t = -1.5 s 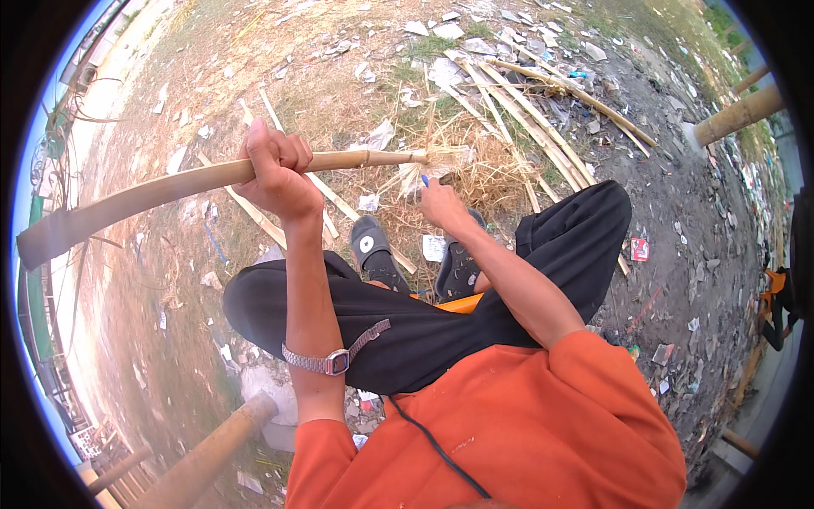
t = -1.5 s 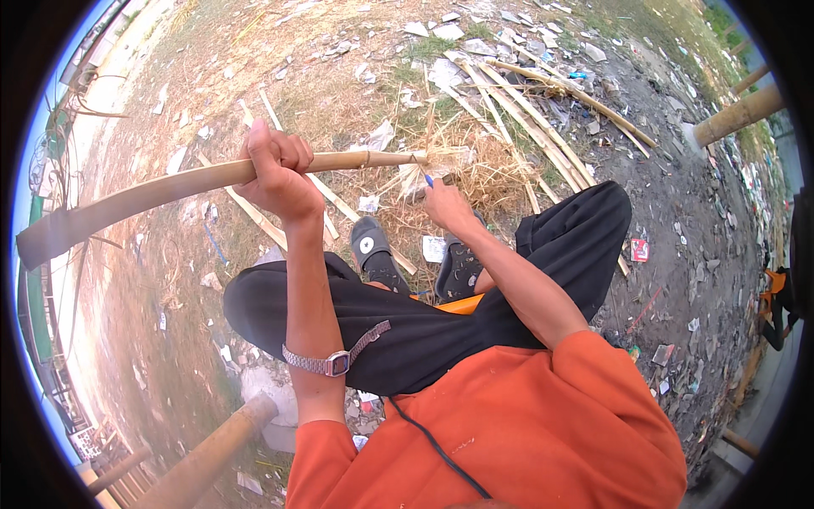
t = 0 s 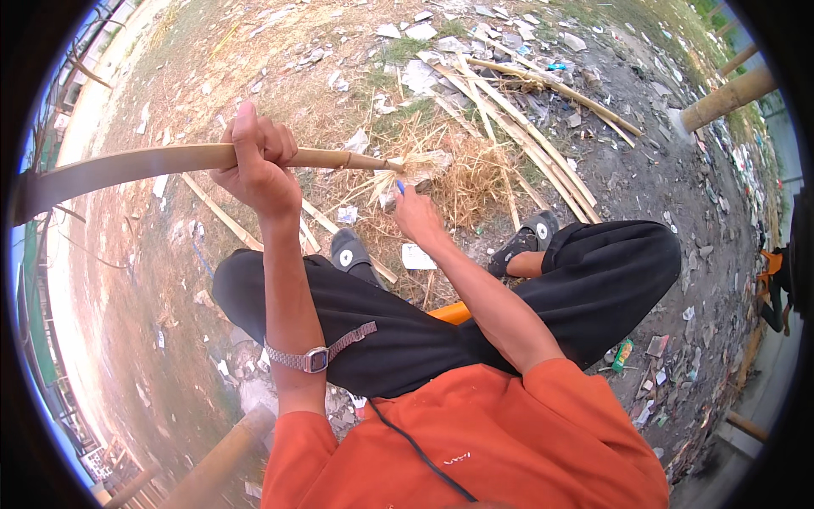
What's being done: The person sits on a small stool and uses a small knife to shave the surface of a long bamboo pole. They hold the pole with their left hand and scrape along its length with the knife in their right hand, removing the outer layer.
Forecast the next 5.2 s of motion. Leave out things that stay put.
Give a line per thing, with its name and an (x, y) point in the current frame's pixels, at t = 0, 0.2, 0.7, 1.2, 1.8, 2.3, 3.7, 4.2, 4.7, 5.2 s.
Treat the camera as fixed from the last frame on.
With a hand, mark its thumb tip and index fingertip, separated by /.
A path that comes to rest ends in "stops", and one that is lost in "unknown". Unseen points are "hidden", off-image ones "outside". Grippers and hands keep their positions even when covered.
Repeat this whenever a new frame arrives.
long bamboo strip: (214, 157) (217, 160) (205, 183) (197, 196) (188, 186) (182, 173) (165, 206) (192, 195) (206, 195) (182, 196)
small blue-handled knife: (399, 186) (390, 177) (394, 186) (384, 179) (410, 189) (391, 189) (420, 169) (373, 205) (367, 195) (355, 180)
left hand: (243, 108)/(251, 157) (244, 113)/(254, 161) (226, 134)/(237, 189) (215, 148)/(228, 195) (204, 137)/(219, 190) (200, 123)/(214, 178) (184, 149)/(209, 201) (210, 148)/(230, 197) (226, 144)/(245, 193) (203, 145)/(223, 196)
right hand: (393, 191)/(402, 188) (389, 189)/(398, 192) (390, 194)/(400, 197) (381, 193)/(387, 196) (409, 195)/(414, 204) (394, 194)/(399, 201) (424, 179)/(427, 181) (374, 213)/(382, 218) (381, 208)/(385, 211) (364, 194)/(370, 204)

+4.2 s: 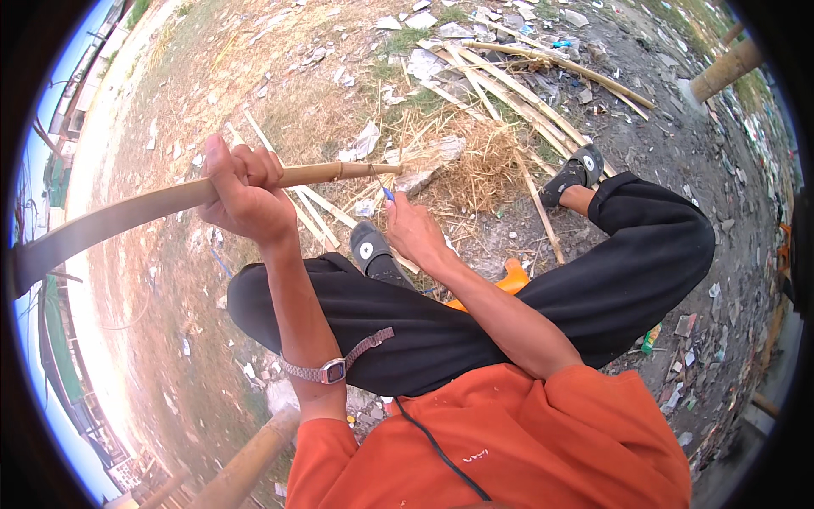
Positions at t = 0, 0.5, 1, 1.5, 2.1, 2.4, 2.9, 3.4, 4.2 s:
long bamboo strip: (197, 192) (210, 191) (187, 195) (205, 187) (205, 187) (195, 198) (188, 196) (186, 186) (178, 185)
small blue-handled knife: (388, 193) (381, 185) (368, 171) (403, 183) (414, 201) (411, 176) (420, 180) (425, 166) (431, 171)
left hand: (212, 145)/(236, 192) (227, 139)/(250, 186) (204, 143)/(229, 192) (213, 137)/(237, 194) (219, 140)/(240, 190) (211, 147)/(233, 199) (207, 143)/(224, 195) (208, 139)/(224, 188) (199, 144)/(214, 187)
right hand: (390, 201)/(399, 207) (397, 197)/(402, 200) (378, 184)/(386, 194) (400, 188)/(406, 197) (413, 197)/(420, 207) (414, 183)/(423, 191) (423, 185)/(432, 191) (425, 174)/(431, 186) (431, 175)/(439, 186)

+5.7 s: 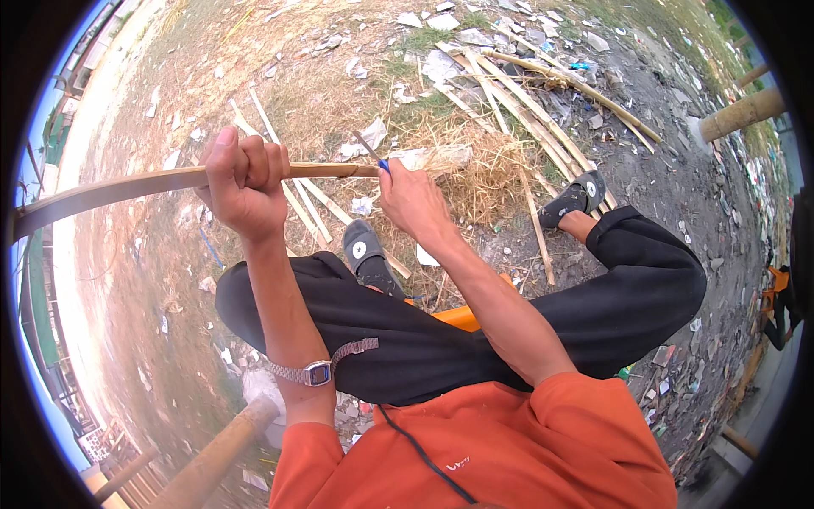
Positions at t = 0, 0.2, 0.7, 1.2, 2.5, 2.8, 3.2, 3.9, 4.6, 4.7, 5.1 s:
long bamboo strip: (191, 177) (203, 181) (212, 180) (196, 177) (189, 169) (190, 160) (200, 166) (196, 181) (196, 181) (197, 182) (204, 176)
small blue-handled knife: (382, 164) (396, 188) (397, 187) (424, 189) (417, 205) (434, 180) (411, 187) (465, 285) (397, 186) (387, 187) (407, 192)
left hand: (217, 135)/(230, 184) (232, 138)/(241, 188) (244, 132)/(248, 186) (226, 130)/(235, 186) (218, 121)/(228, 178) (216, 112)/(228, 171) (226, 116)/(236, 177) (223, 130)/(236, 188) (222, 132)/(237, 188) (219, 130)/(234, 188) (226, 128)/(241, 187)
right hand: (387, 174)/(396, 181) (397, 198)/(407, 202) (404, 197)/(411, 198) (425, 200)/(433, 201) (418, 214)/(426, 216) (431, 185)/(434, 190) (412, 200)/(415, 196) (472, 307)/(477, 309) (404, 212)/(410, 208) (396, 219)/(402, 203) (411, 215)/(419, 212)

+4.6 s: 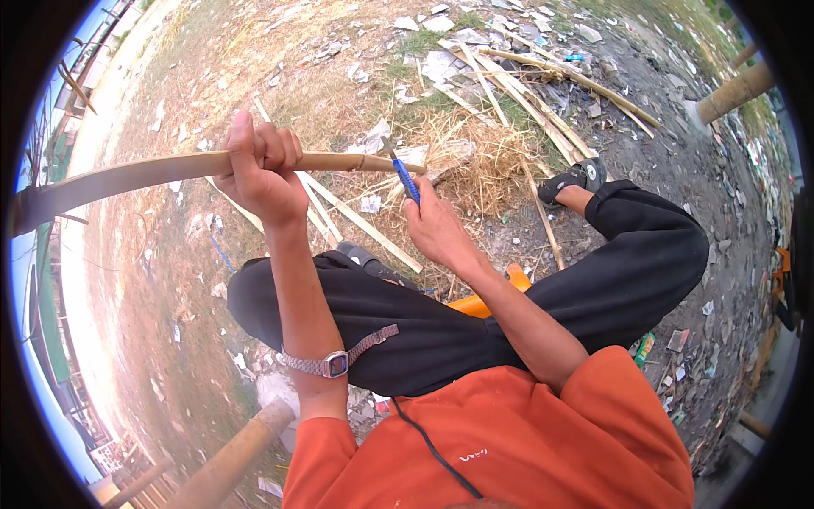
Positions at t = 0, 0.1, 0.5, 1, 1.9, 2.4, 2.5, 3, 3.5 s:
small blue-handled knife: (403, 174) (394, 175) (413, 182) (410, 169) (401, 176) (412, 183) (411, 179) (427, 183) (411, 184)
right hand: (412, 199)/(418, 196) (404, 205)/(409, 191) (419, 203)/(427, 201) (417, 200)/(424, 199) (406, 200)/(413, 196) (412, 202)/(421, 200) (414, 201)/(423, 199) (427, 197)/(434, 196) (416, 203)/(422, 202)

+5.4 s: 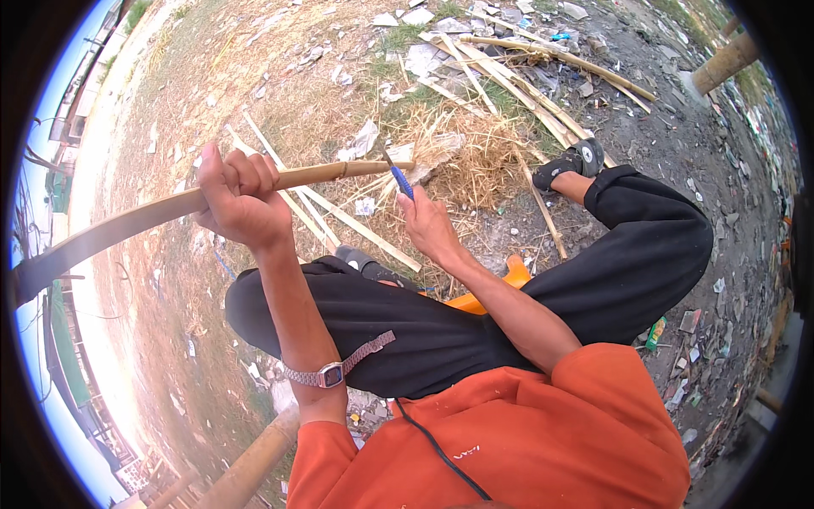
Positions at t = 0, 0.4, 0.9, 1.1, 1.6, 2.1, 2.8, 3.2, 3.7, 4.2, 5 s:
long bamboo strip: (188, 201) (188, 204) (194, 200) (196, 194) (224, 187) (195, 192) (187, 191) (186, 191) (189, 183) (194, 182) (187, 180)
small blue-handled knife: (398, 176) (394, 180) (412, 184) (406, 185) (396, 179) (405, 179) (413, 178) (394, 180) (433, 210) (411, 180) (428, 192)
left hand: (206, 153)/(226, 203) (204, 151)/(224, 204) (214, 148)/(239, 202) (211, 142)/(235, 198) (245, 134)/(257, 187) (221, 139)/(232, 191) (216, 141)/(228, 193) (213, 141)/(227, 193) (216, 133)/(229, 184) (220, 129)/(236, 186) (207, 127)/(222, 181)
right hand: (403, 200)/(412, 206) (399, 202)/(410, 205) (417, 202)/(426, 206) (406, 201)/(415, 205) (400, 200)/(412, 202) (411, 188)/(416, 205) (418, 191)/(424, 207) (407, 192)/(412, 210) (429, 199)/(435, 217) (418, 191)/(419, 213) (428, 196)/(435, 213)

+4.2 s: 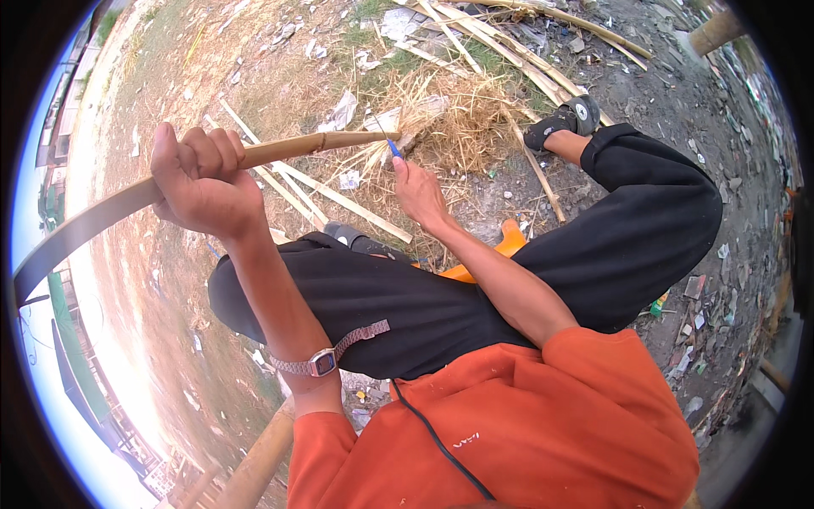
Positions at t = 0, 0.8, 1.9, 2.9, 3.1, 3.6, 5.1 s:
long bamboo strip: (144, 192) (140, 190) (129, 190) (130, 176) (127, 187) (131, 178) (148, 192)
small blue-handled knife: (393, 148) (414, 159) (383, 150) (404, 153) (397, 145) (400, 146) (399, 158)
left hand: (162, 131)/(186, 187) (152, 131)/(175, 183) (154, 132)/(170, 180) (154, 127)/(171, 173) (150, 137)/(169, 181) (159, 122)/(175, 170) (170, 144)/(188, 185)
right hand: (400, 159)/(405, 182) (414, 163)/(424, 180) (397, 157)/(406, 174) (395, 155)/(403, 172) (397, 155)/(403, 171) (409, 155)/(415, 170) (397, 167)/(406, 189)

